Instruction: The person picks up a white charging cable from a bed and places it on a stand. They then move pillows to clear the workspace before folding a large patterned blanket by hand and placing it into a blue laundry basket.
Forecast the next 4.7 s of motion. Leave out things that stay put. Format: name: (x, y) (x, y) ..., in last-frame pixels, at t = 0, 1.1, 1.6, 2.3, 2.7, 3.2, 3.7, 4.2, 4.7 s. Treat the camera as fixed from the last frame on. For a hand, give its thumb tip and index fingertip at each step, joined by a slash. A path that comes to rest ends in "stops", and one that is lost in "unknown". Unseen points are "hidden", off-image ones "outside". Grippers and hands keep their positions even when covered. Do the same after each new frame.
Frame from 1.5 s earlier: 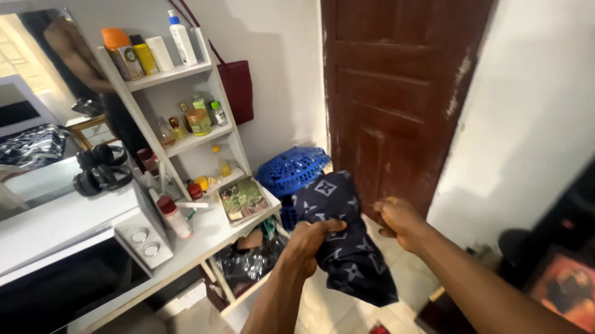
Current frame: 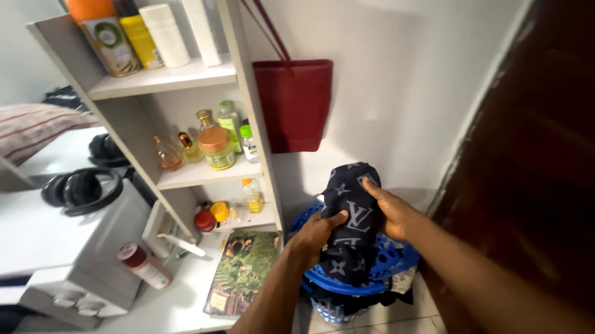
small dark patterned pillowcase: (351, 221) (325, 267) (325, 269) (353, 240) (354, 233) (362, 271) hidden hidden hidden
blue perforated laundry basket lid: (372, 262) (365, 228) (367, 224) (434, 171) (426, 175) (393, 196) (365, 231) (359, 241) (310, 281)
left hand: (345, 212)/(343, 215) (321, 263)/(321, 268) (318, 269)/(320, 266) (345, 240)/(335, 238) (349, 237)/(333, 229) (338, 236)/(338, 236) (290, 297)/(296, 301) outside outside
right hand: (365, 178)/(349, 189) (370, 251)/(362, 231) (357, 223)/(359, 202) (448, 143)/(432, 159) (441, 149)/(424, 159) (400, 194)/(390, 177) (358, 238)/(346, 216) (312, 258)/(310, 241) outside

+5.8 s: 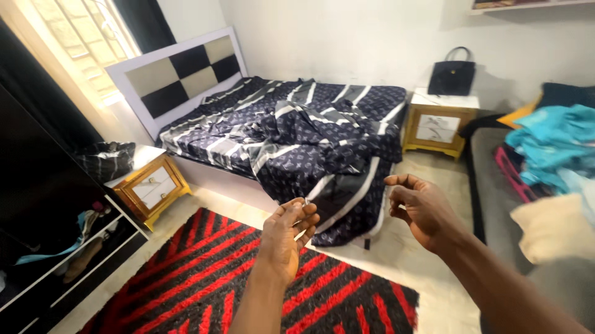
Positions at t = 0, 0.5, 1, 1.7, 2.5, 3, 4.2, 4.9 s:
left hand: (298, 203)/(303, 199) (260, 154)/(263, 154) (232, 116)/(236, 118) (236, 110)/(238, 112) (242, 119)/(244, 125) (251, 124)/(250, 131) (263, 127)/(256, 130) (263, 106)/(261, 111)
right hand: (391, 193)/(386, 184) (317, 132)/(312, 126) (275, 98)/(271, 93) (262, 85)/(259, 83) (264, 102)/(266, 105) (273, 116)/(276, 116) (279, 81)/(281, 84) (271, 114)/(274, 130)

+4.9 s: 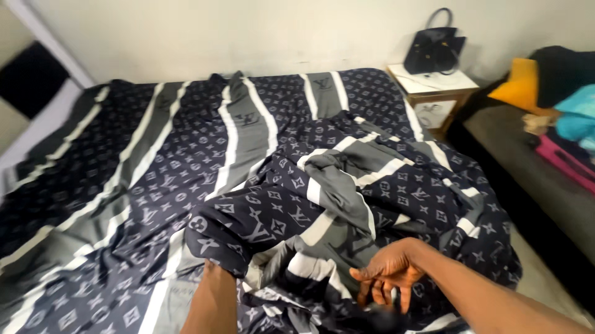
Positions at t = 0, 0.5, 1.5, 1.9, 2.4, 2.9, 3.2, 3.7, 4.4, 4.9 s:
large dark patterned blanket with grey and white stripes: (349, 223) (332, 257) (344, 332) outside outside outside outside outside outside outside
left hand: (246, 209)/(232, 211) (155, 243)/(146, 241) outside unknown
right hand: (356, 270)/(368, 298) (310, 209)/(300, 204) (436, 54)/(423, 63) unknown

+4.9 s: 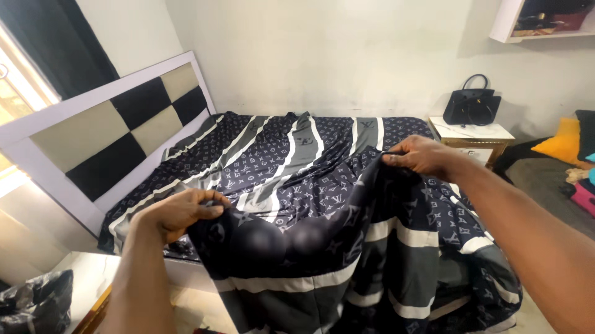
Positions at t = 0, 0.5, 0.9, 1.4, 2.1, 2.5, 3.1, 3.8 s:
large dark patterned blanket with grey and white stripes: (339, 264) (313, 239) (283, 237) (239, 224) (200, 201) (239, 189) (266, 188) (202, 178)
left hand: (226, 208)/(225, 206) (296, 182)/(287, 179) (225, 184)/(211, 191) (145, 137)/(155, 135) (64, 86)/(69, 75) (129, 105)/(126, 101) (259, 123)/(257, 125) (137, 62)/(147, 62)
right hand: (383, 160)/(388, 169) (284, 154)/(295, 169) (329, 242)/(323, 234) (345, 234)/(351, 222) (323, 196)/(326, 192) (358, 119)/(353, 121) (283, 111)/(283, 112) (278, 241)/(277, 239)

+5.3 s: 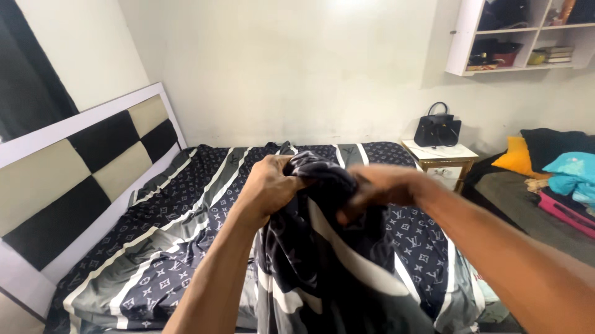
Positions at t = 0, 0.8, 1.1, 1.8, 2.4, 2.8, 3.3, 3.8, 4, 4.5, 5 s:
large dark patterned blanket with grey and white stripes: (330, 250) (337, 251) (328, 248) (314, 273) (263, 262) (233, 270) (266, 269) (275, 267) (279, 252) (299, 236) (312, 209)
left hand: (315, 177)/(306, 179) (286, 167)/(278, 163) (287, 161)/(270, 155) (274, 199)/(283, 178) (199, 177)/(214, 153) (130, 155)/(127, 141) (96, 169)/(90, 160) (81, 162)/(74, 158) (75, 159)/(68, 155) (93, 147)/(88, 138) (103, 124)/(109, 107)
right hand: (344, 221)/(339, 210) (359, 181)/(352, 202) (339, 139)/(334, 159) (313, 163)/(310, 177) (321, 304)/(317, 297) outside/(366, 333) (406, 299)/(404, 309) (442, 294)/(439, 287) (453, 230)/(453, 223) (471, 179)/(467, 187) (532, 98)/(522, 98)

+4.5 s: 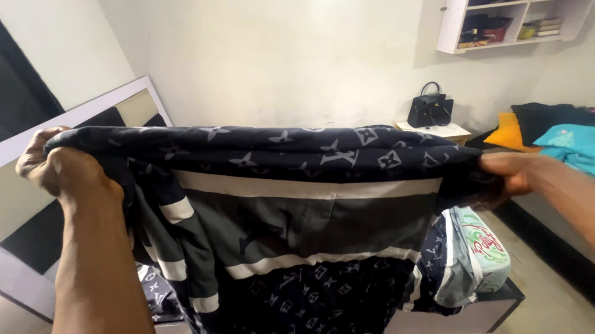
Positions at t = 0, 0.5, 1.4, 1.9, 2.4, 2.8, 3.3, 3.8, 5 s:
large dark patterned blanket with grey and white stripes: (293, 227) (305, 200) (336, 184) (361, 221) (376, 203) (373, 201) (352, 200) (360, 195) (369, 213)
left hand: (76, 149)/(70, 140) (84, 124)/(89, 106) (127, 111)/(115, 97) (290, 118)/(282, 94) (352, 122)/(340, 105) (328, 105)/(332, 104) (289, 96)/(286, 105) (284, 81)/(286, 86) (277, 53)/(288, 71)
right hand: (462, 162)/(458, 170) (520, 78)/(510, 78) (556, 3)/(547, 1) (400, 69)/(394, 67) (328, 69)/(327, 65) (380, 66)/(383, 60) (402, 179)/(387, 152) (450, 128)/(445, 116) (373, 232)/(357, 227)

